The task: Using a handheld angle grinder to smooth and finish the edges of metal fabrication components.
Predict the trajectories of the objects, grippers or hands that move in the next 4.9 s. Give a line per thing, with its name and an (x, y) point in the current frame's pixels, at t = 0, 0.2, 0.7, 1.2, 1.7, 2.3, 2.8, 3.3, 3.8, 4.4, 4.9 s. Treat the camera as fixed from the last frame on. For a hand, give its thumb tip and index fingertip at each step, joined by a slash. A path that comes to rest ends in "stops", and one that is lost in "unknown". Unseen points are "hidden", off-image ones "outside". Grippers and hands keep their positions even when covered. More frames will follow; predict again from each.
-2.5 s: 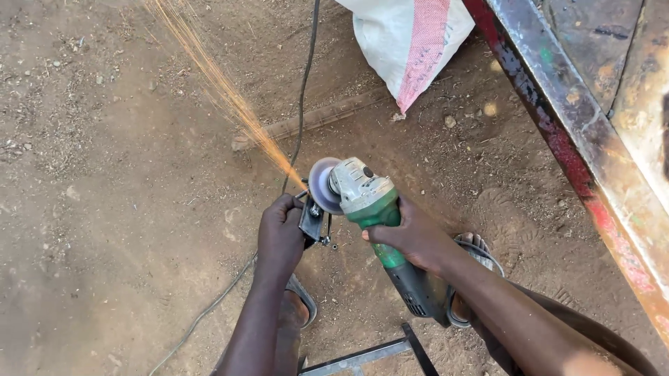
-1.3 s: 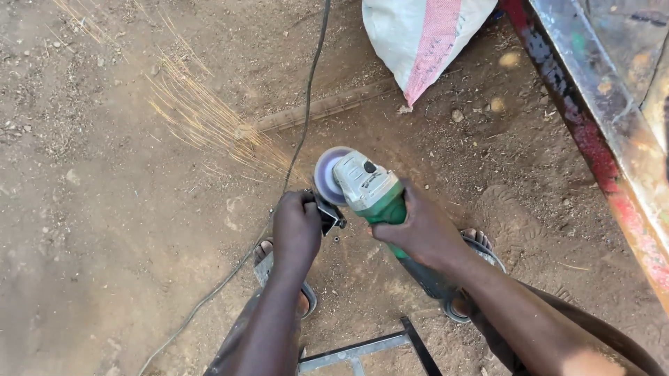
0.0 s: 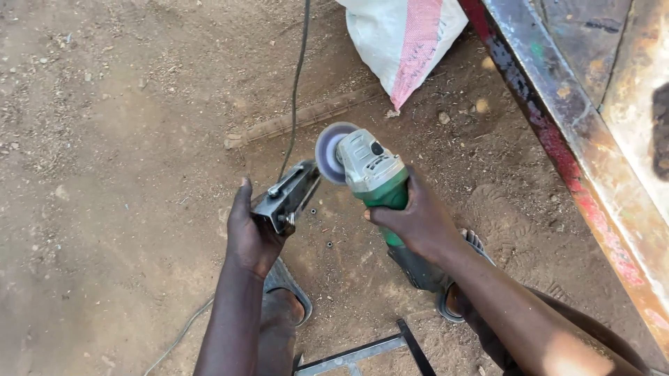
green and silver angle grinder: (384, 191) (394, 184) (391, 185) (401, 176) (387, 187) (377, 198) (378, 200) (372, 205) (374, 200) (374, 205) (372, 205)
welded steel bracket with bolts: (286, 196) (278, 199) (293, 193) (283, 184) (314, 205) (312, 207) (317, 211) (316, 216) (321, 214) (317, 215) (315, 215)
left hand: (254, 180)/(280, 192) (258, 178)/(273, 188) (259, 183)/(282, 199) (281, 214)/(283, 193) (313, 215)/(317, 202) (317, 219)/(315, 207) (322, 221)/(319, 209) (319, 221)/(317, 210) (328, 225)/(324, 215) (322, 228)/(319, 219) (322, 228)/(319, 218)
right hand: (368, 213)/(384, 177) (377, 207)/(393, 174) (378, 207)/(394, 173) (381, 202)/(398, 171) (373, 210)/(393, 174) (362, 224)/(382, 188) (361, 226)/(381, 192) (358, 232)/(376, 195) (360, 227)/(377, 194) (359, 233)/(376, 197) (359, 233)/(376, 198)

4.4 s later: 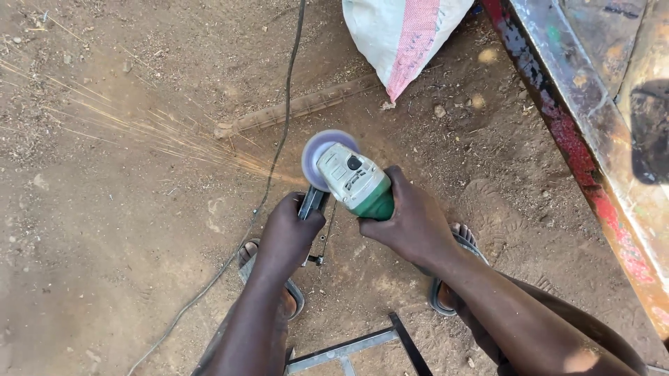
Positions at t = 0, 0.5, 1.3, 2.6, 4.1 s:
green and silver angle grinder: (371, 198) (369, 198) (375, 190) (396, 171) (384, 182)
left hand: (317, 222)/(314, 212) (317, 221)/(314, 211) (313, 215)/(313, 205) (310, 214)/(314, 202) (268, 169)/(306, 190)
right hand: (356, 227)/(374, 190) (356, 226)/(373, 191) (357, 218)/(379, 182) (381, 198)/(401, 164) (372, 208)/(384, 164)

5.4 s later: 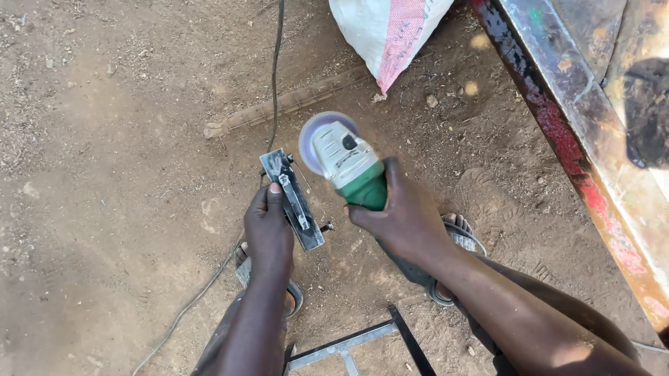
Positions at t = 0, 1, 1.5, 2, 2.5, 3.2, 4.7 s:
green and silver angle grinder: (363, 184) (368, 175) (352, 207) (351, 208) (352, 205) (351, 208) (348, 227)
welded steel bracket with bolts: (293, 201) (283, 201) (264, 201) (261, 187) (268, 186) (274, 184) (222, 182)
left hand: (274, 190)/(290, 189) (256, 189)/(275, 190) (243, 185)/(254, 194) (232, 175)/(252, 173) (215, 175)/(262, 167) (224, 173)/(267, 160) (209, 176)/(209, 174)
right hand: (345, 213)/(370, 178) (353, 203)/(372, 163) (344, 241)/(346, 193) (341, 240)/(349, 198) (342, 233)/(357, 195) (341, 242)/(354, 201) (350, 261)/(356, 229)

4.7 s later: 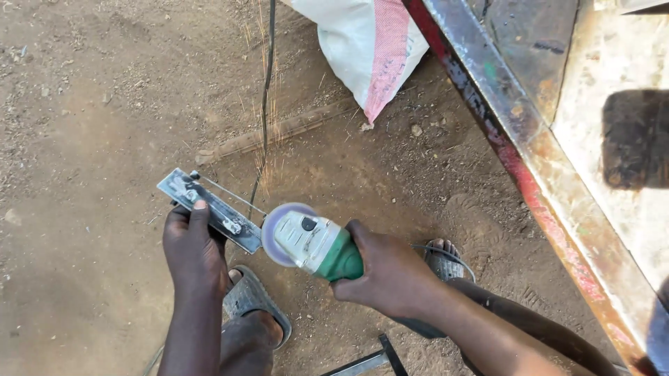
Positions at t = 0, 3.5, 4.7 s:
green and silver angle grinder: (334, 255) (332, 209) (316, 236)
welded steel bracket with bolts: hidden outside (188, 240)
left hand: (198, 204)/(198, 203) outside (133, 222)/(172, 213)
right hand: (336, 289)/(343, 257) (329, 235)/(350, 201) (299, 255)/(310, 250)

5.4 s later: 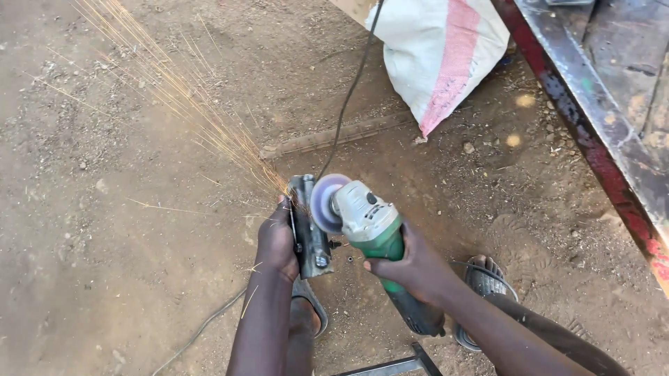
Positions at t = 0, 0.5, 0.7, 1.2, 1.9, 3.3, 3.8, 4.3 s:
green and silver angle grinder: (380, 240) (384, 237) (381, 239) (381, 256) (384, 243) (389, 247) (392, 241) (384, 246)
welded steel bracket with bolts: (309, 227) (302, 223) (305, 224) (301, 229) (304, 229) (297, 227) (282, 211) (274, 209)
left hand: (284, 194)/(308, 200) (276, 201)/(293, 204) (288, 199)/(300, 205) (285, 203)/(299, 205) (288, 202)/(302, 205) (283, 197)/(299, 200) (256, 186)/(275, 185) (232, 179)/(253, 174)
right hand: (367, 269)/(371, 230) (375, 263)/(377, 226) (374, 266)/(375, 228) (373, 285)/(367, 232) (374, 281)/(370, 240) (381, 279)/(372, 234) (386, 273)/(381, 235) (381, 279)/(377, 245)

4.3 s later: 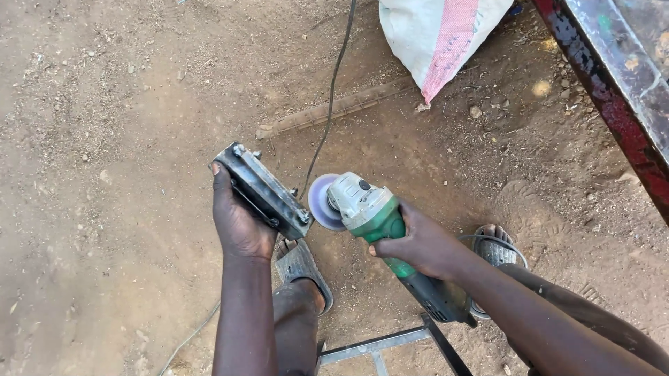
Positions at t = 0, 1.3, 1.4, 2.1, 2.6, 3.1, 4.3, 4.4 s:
green and silver angle grinder: (380, 223) (384, 230) (383, 227) (395, 218) (386, 235) (392, 225) (417, 192) (414, 193)
welded steel bracket with bolts: (263, 191) (240, 189) (238, 188) (312, 212) (303, 204) (304, 207) (325, 213) (327, 216)
left hand: (215, 163)/(239, 156) (184, 164)/(209, 163) (178, 165)/(207, 162) (289, 173)/(309, 179) (276, 168)/(303, 168) (277, 165)/(308, 167) (295, 176)/(322, 184) (300, 178)/(324, 187)
right hand: (377, 259)/(374, 223) (379, 266)/(376, 228) (377, 265)/(374, 229) (393, 248)/(386, 213) (383, 267)/(376, 230) (385, 262)/(377, 225) (402, 214)/(413, 179) (401, 220)/(413, 183)

